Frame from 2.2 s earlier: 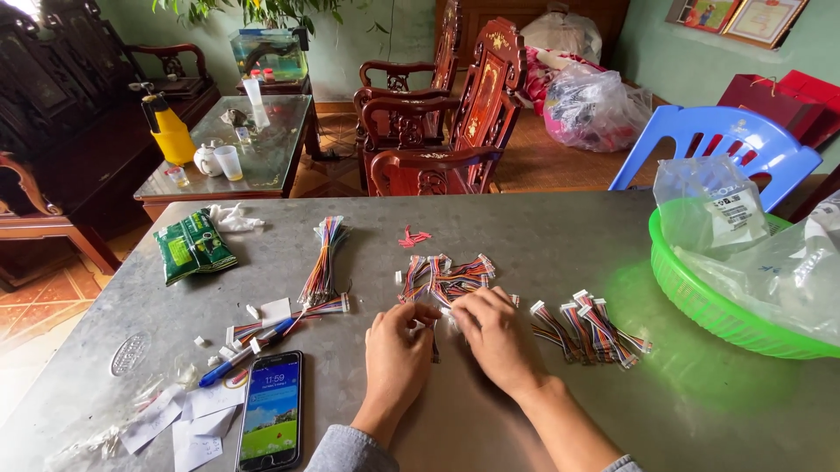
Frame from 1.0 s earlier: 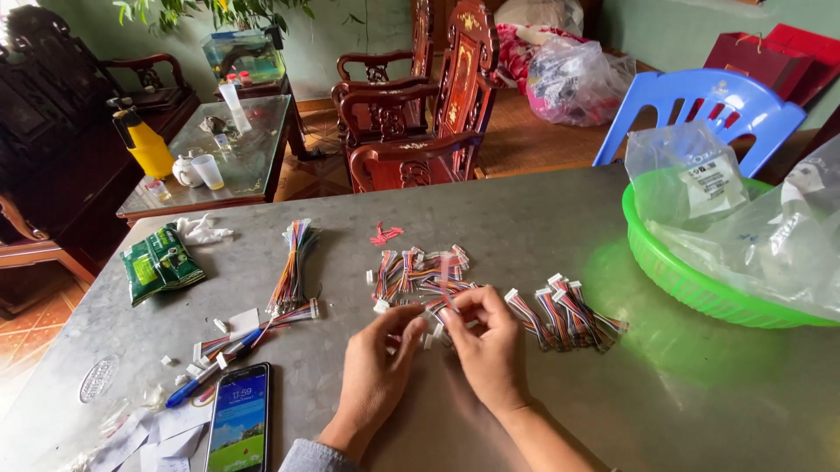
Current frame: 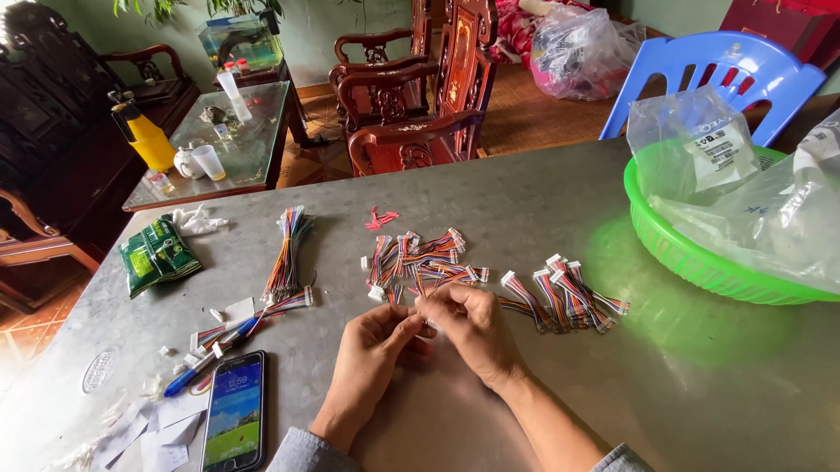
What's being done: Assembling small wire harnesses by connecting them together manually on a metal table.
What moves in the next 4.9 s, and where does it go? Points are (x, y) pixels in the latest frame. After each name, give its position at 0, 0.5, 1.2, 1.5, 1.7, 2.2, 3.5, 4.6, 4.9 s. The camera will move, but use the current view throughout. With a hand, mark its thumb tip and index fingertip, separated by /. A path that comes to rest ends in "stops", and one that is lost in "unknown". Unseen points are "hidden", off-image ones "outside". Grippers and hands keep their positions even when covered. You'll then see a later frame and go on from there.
multicolored wire harness: (421, 296) (425, 299) (419, 299) (421, 299) (420, 299) (428, 309) (430, 298) (429, 310) (429, 316)
left hand: (419, 316)/(427, 321) (428, 325)/(430, 342) (424, 322)/(425, 331) (428, 327)/(428, 337) (426, 322)/(437, 330) (419, 352)/(421, 358) (434, 325)/(434, 340) (433, 325)/(430, 344) (435, 327)/(422, 350)
right hand: (422, 302)/(422, 318) (421, 308)/(435, 314) (424, 312)/(425, 316) (424, 306)/(432, 314) (423, 309)/(427, 317) (421, 321)/(427, 329) (423, 308)/(436, 321) stops

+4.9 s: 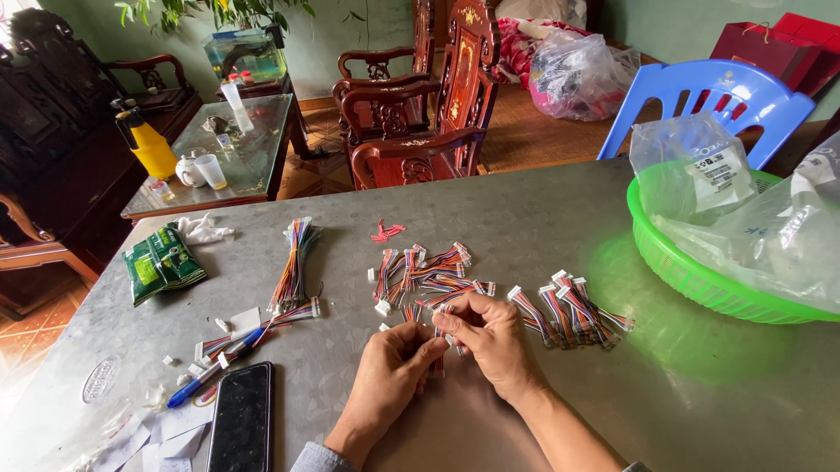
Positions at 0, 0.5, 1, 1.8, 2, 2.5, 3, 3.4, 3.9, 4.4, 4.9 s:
multicolored wire harness: (440, 328) (438, 311) (438, 308) (469, 285) (468, 286) (469, 295) (458, 308) (446, 312) (448, 312) (447, 320) (447, 322)
left hand: (445, 339)/(432, 362) (441, 337)/(440, 349) (434, 333)/(442, 345) (444, 356)/(454, 339) (443, 353)/(443, 354) (459, 354)/(466, 357) (422, 325)/(418, 314) (423, 327)/(416, 308) (413, 317)/(423, 299) (418, 318)/(426, 307) (420, 317)/(426, 311)
right hand: (435, 317)/(446, 330) (449, 301)/(445, 307) (435, 319)/(442, 327) (462, 292)/(466, 301) (461, 295)/(468, 303) (461, 306)/(466, 305) (446, 318)/(451, 320) (435, 324)/(439, 327) (438, 326)/(441, 328) (436, 333)/(441, 338) (437, 334)/(441, 338)

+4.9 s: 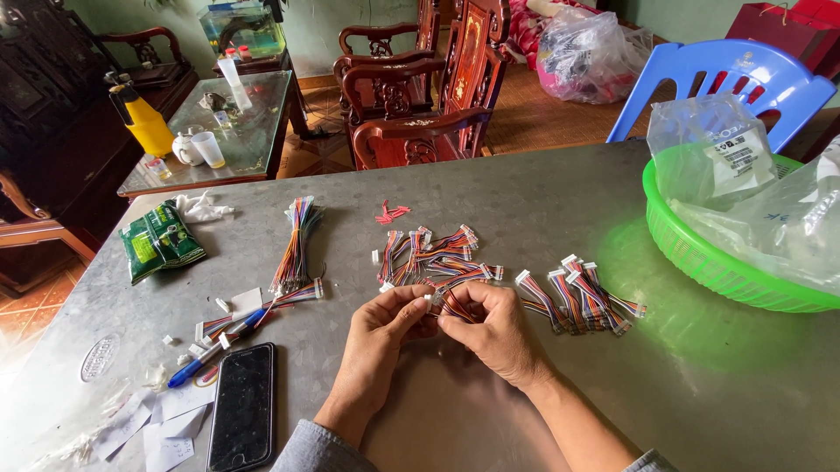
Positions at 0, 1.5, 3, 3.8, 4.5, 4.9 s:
left hand: (426, 300)/(433, 295) (431, 302)/(435, 308) (435, 309)/(439, 302) (434, 304)/(438, 309) (434, 316)/(444, 293) (435, 317)/(443, 295)
right hand: (444, 318)/(448, 322) (442, 312)/(450, 310) (444, 312)/(453, 313) (444, 310)/(453, 313) (451, 315)/(465, 317) (444, 314)/(458, 318)

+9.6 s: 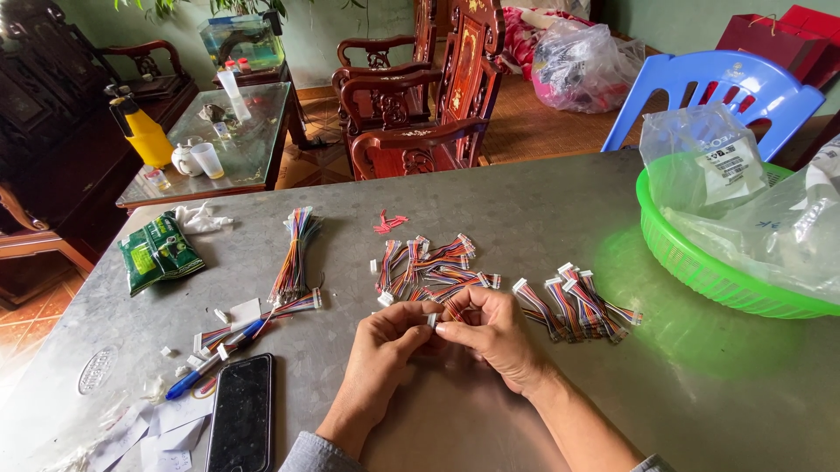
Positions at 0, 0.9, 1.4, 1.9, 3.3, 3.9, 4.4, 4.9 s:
left hand: (431, 329)/(443, 310) (435, 315)/(440, 319) (432, 322)/(442, 308) (431, 321)/(441, 306) (430, 311)/(433, 320) (431, 319)/(437, 309) stops
right hand: (438, 326)/(447, 321) (444, 323)/(452, 322) (452, 325)/(467, 326) (447, 326)/(462, 330) (441, 324)/(447, 319) (451, 323)/(456, 322) stops

